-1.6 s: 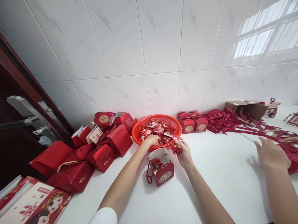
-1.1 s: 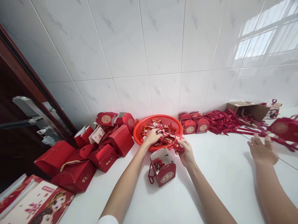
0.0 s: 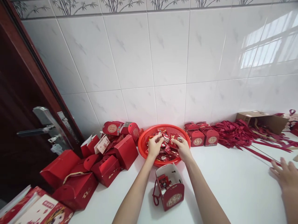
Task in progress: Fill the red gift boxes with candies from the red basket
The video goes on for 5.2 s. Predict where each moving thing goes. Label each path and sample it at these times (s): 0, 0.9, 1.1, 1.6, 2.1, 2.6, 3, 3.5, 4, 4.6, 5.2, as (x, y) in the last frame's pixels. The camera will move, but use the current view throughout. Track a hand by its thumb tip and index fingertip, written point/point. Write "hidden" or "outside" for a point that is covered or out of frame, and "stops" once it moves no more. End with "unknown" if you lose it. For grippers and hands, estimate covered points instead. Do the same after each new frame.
red gift box with gold emblem and cord handles: (169, 188) (169, 188) (169, 188) (169, 188) (169, 188) (169, 188) (169, 188) (169, 188) (170, 186) (170, 193) (176, 182)
handful of red wrapped candies: (176, 142) (178, 140) (178, 140) (178, 140) (176, 142) (174, 142) (175, 144) (169, 181) stops
left hand: (164, 137)/(163, 135) (165, 136)/(165, 135) (165, 137)/(164, 135) (161, 136)/(160, 135) (162, 138)/(162, 139) (164, 141)/(164, 141) (165, 140)/(166, 141) (168, 146)/(170, 146) (168, 146)/(170, 146) (166, 144)/(169, 141) (168, 187)/(172, 168)
right hand: (171, 138)/(172, 136) (172, 138)/(173, 136) (172, 138)/(173, 135) (172, 138)/(174, 137) (168, 140)/(171, 140) (174, 133)/(171, 137) (171, 136)/(168, 139) (162, 165)/(158, 162) (183, 173)/(175, 169) (180, 165)/(173, 167) (173, 158)/(173, 160)

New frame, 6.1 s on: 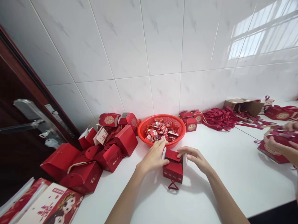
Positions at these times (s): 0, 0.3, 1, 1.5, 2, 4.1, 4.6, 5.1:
red gift box with gold emblem and cord handles: (174, 167) (173, 168) (176, 168) (177, 170) (177, 171) (202, 121) (204, 121) (205, 122)
left hand: (167, 161)/(170, 147) (171, 158)/(169, 155) (175, 165)/(176, 162) (174, 166)/(176, 162) (175, 168)/(177, 158) unknown
right hand: (185, 155)/(177, 152) (178, 156)/(175, 149) (181, 148)/(174, 154) (183, 150)/(184, 156) (179, 156)/(177, 157) (199, 112)/(201, 113) (186, 123)/(188, 118) (186, 120)/(189, 114)

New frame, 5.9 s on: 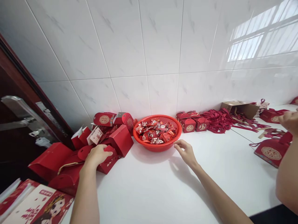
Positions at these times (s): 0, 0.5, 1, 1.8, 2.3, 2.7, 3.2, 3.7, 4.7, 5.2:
red gift box with rounded flaps and gold lettering: (105, 159) (161, 176) (169, 172) (169, 175) (171, 176) (171, 174) (166, 169) (163, 169) stops
left hand: (110, 153)/(110, 153) (156, 168)/(162, 173) (163, 166)/(164, 176) (169, 168)/(167, 159) (178, 190)/(167, 152) (176, 187)/(168, 152) (166, 159)/(164, 149) (158, 140)/(156, 141) (156, 137)/(160, 134) (157, 140)/(162, 135)
right hand: (174, 144)/(173, 145) (169, 153)/(166, 152) (171, 158)/(175, 165) (169, 164)/(165, 159) (174, 181)/(163, 164) (173, 168)/(169, 158) (176, 151)/(175, 151) (179, 142)/(177, 144) (177, 142)/(177, 143) (180, 160)/(174, 155)

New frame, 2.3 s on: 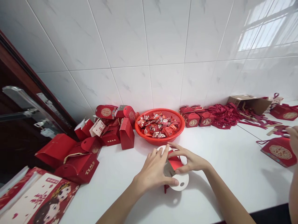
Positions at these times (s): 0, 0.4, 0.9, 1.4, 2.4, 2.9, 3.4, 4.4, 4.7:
red gift box with rounded flaps and gold lettering: (173, 170) (173, 168) (168, 163) (165, 163) stops
red and white wrapped candy: hidden hidden hidden hidden (184, 149) (181, 149) (175, 149) (183, 140) (188, 133)
yellow and red wrapped candy: hidden hidden hidden hidden hidden hidden (154, 132) (158, 126) (162, 127)
left hand: (179, 184)/(169, 146) (177, 181)/(170, 146) (168, 153)/(166, 143) (160, 134)/(158, 135) (158, 131)/(162, 128) (159, 134)/(165, 129) (154, 137)/(158, 132) (159, 127)/(158, 125) (162, 128)/(162, 126)
right hand: (175, 175)/(165, 158) (175, 163)/(171, 152) (178, 146)/(177, 145) (182, 137)/(180, 139) (180, 137)/(179, 137) (182, 154)/(176, 149) (174, 155)/(169, 149) (185, 141)/(184, 137) (187, 136)/(185, 131)

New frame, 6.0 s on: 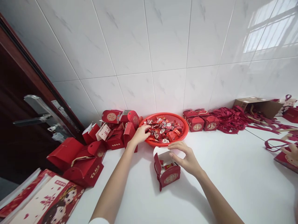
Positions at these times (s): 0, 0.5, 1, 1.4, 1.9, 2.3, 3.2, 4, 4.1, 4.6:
red wrapped candy: (148, 129) (149, 127) (165, 165) (165, 165) (165, 165) (165, 165) hidden hidden hidden hidden
left hand: (149, 134)/(152, 127) (156, 128)/(154, 125) (161, 162)/(164, 154) (153, 172)/(159, 158) (151, 141)/(152, 140) (161, 134)/(159, 139) (163, 158)/(160, 150) (168, 171)/(169, 168) (167, 170)/(168, 167) (162, 164)/(163, 159)
right hand: (170, 153)/(167, 150) (173, 151)/(169, 151) (174, 150)/(171, 152) (171, 158)/(168, 153) (171, 160)/(168, 152) (171, 158)/(168, 152) (172, 168)/(171, 161) (171, 166)/(172, 162) (171, 165)/(175, 163) (179, 157)/(180, 155)

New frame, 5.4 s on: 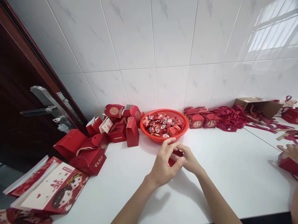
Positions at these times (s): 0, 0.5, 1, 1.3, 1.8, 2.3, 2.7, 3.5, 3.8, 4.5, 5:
red gift box with rounded flaps and gold lettering: (176, 159) (197, 151) (199, 128) (199, 128) (199, 127) (202, 128) stops
tall red gift box with window: (132, 132) (132, 132) (132, 132) (132, 132) (132, 132) (132, 132) (132, 130) (131, 139) (147, 157) (157, 163) (162, 164)
left hand: (182, 158)/(181, 144) (167, 155)/(169, 151) (168, 160)/(172, 161) (169, 162)/(174, 162) (164, 157)/(168, 157) (133, 128)/(127, 123) (127, 126)/(126, 124) (128, 130)/(128, 125) (144, 137)/(146, 131) (163, 142)/(171, 142) (160, 142)/(165, 142)
right hand: (169, 154)/(171, 153) (201, 130)/(201, 131) (198, 123)/(204, 120) (196, 125)/(204, 122) (199, 126)/(207, 121) (189, 134)/(191, 129) (174, 146)/(172, 144) (164, 159)/(161, 154) (159, 165)/(158, 154) (168, 153)/(164, 150) (171, 147)/(166, 149)

